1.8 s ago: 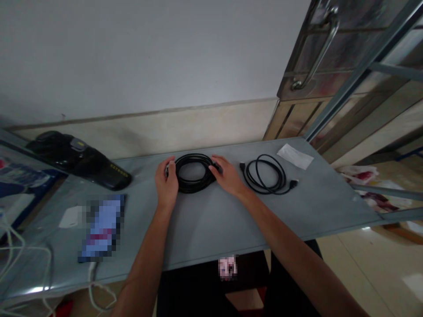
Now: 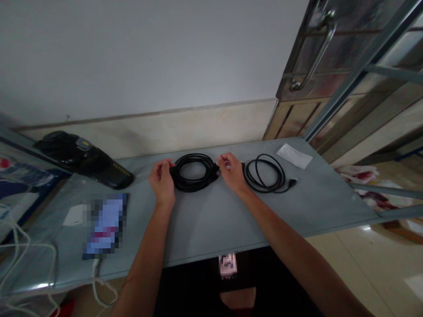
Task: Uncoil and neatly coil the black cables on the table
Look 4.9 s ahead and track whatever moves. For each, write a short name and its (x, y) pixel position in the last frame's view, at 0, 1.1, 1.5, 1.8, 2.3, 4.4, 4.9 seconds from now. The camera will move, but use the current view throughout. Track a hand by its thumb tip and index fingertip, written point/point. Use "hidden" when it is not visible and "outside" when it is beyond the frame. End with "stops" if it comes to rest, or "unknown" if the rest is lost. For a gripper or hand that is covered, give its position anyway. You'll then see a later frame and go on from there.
black HDMI cable: (266, 173) (266, 173) (265, 175) (269, 172) (273, 172) (222, 233) (190, 228)
left hand: (166, 160)/(171, 162) (164, 161)/(170, 161) (164, 162)/(169, 162) (166, 164)/(171, 162) (232, 205)/(233, 198) (136, 254)/(147, 244) unknown
right hand: (218, 157)/(218, 162) (258, 173)/(271, 165) (249, 186)/(256, 189) (255, 181)/(258, 184) (261, 186)/(258, 183) (258, 245)/(261, 232) (177, 257)/(176, 249)

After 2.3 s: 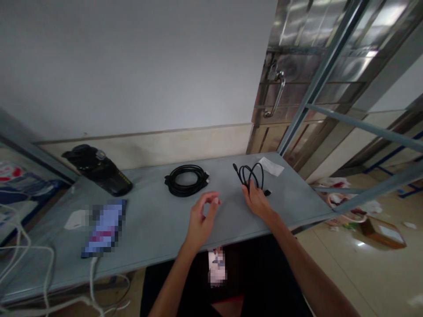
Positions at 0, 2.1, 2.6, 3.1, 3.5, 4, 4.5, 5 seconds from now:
black HDMI cable: (251, 178) (208, 221) (183, 226) (190, 182) (188, 170) (185, 177) (187, 178) (189, 177)
left hand: (216, 200)/(218, 196) (144, 230)/(149, 231) unknown
right hand: (242, 189)/(241, 188) (237, 231)/(240, 224) (171, 251)/(170, 245) unknown

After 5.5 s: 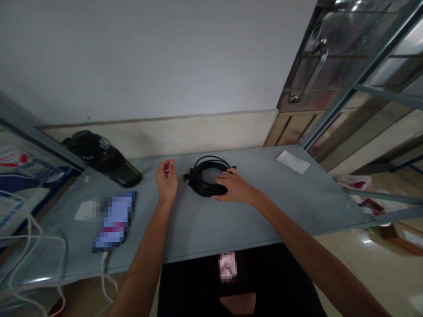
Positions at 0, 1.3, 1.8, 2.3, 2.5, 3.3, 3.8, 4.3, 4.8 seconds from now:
bundle of coiled black cables: (210, 177) (243, 180) (243, 180) (243, 180) (243, 180) (243, 180) (243, 180) (240, 179) (251, 171)
right hand: (212, 198)/(218, 190) (277, 163)/(281, 179) (277, 164)/(281, 180) (276, 164)/(280, 180) (276, 164)/(280, 180) (276, 165)/(280, 180) (267, 171)/(271, 177) (240, 203)/(248, 191) (245, 187)/(256, 182)

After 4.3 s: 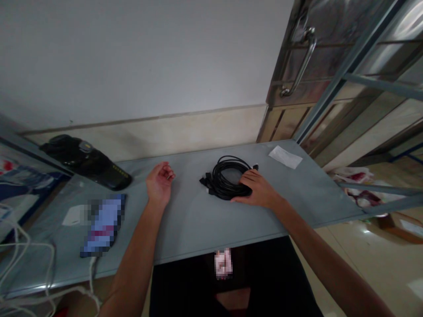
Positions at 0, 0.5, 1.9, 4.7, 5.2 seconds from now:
bundle of coiled black cables: (231, 178) (242, 169) (247, 167) stops
black HDMI cable: hidden hidden (269, 151) (220, 229) (204, 215)
left hand: (166, 164)/(165, 165) (167, 163)/(166, 166) (167, 164)/(168, 165) (97, 231)/(122, 242) (194, 181)/(195, 193)
right hand: (230, 202)/(238, 189) (236, 186)/(247, 179) (276, 159)/(268, 169) (295, 204)/(277, 210) (200, 198)/(193, 203)

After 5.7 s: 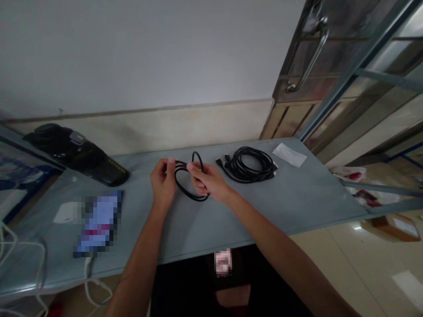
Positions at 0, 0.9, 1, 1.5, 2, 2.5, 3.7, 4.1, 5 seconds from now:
left hand: (174, 159)/(177, 167) (188, 168)/(188, 163) (188, 169)/(187, 163) (188, 170)/(187, 164) (186, 162)/(188, 166) (194, 165)/(191, 169) (181, 169)/(172, 177) (184, 162)/(181, 163) (185, 168)/(188, 167)
right hand: (187, 163)/(190, 174) (204, 155)/(199, 172) (206, 154)/(199, 172) (212, 150)/(207, 178) (204, 152)/(195, 170) (212, 153)/(208, 171) (186, 175)/(204, 181) (189, 184)/(204, 194) (187, 194)/(202, 201)

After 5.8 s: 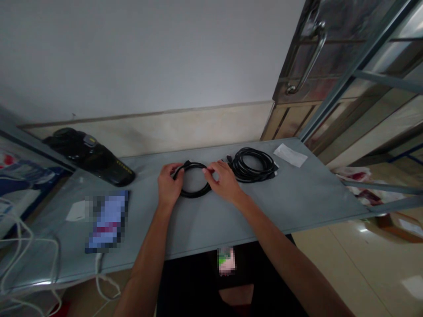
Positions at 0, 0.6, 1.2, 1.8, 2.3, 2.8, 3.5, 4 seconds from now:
tangled black cable loops: hidden hidden hidden (300, 155) (292, 151) (282, 146) (356, 70) (308, 98)
left hand: (182, 169)/(182, 165) (173, 164)/(174, 163) (176, 164)/(177, 164) (174, 164)/(175, 164) (189, 174)/(190, 172) (194, 179)/(192, 175) stops
right hand: (204, 170)/(207, 176) (253, 178)/(252, 171) (254, 179)/(256, 174) (313, 164)/(302, 170) unknown

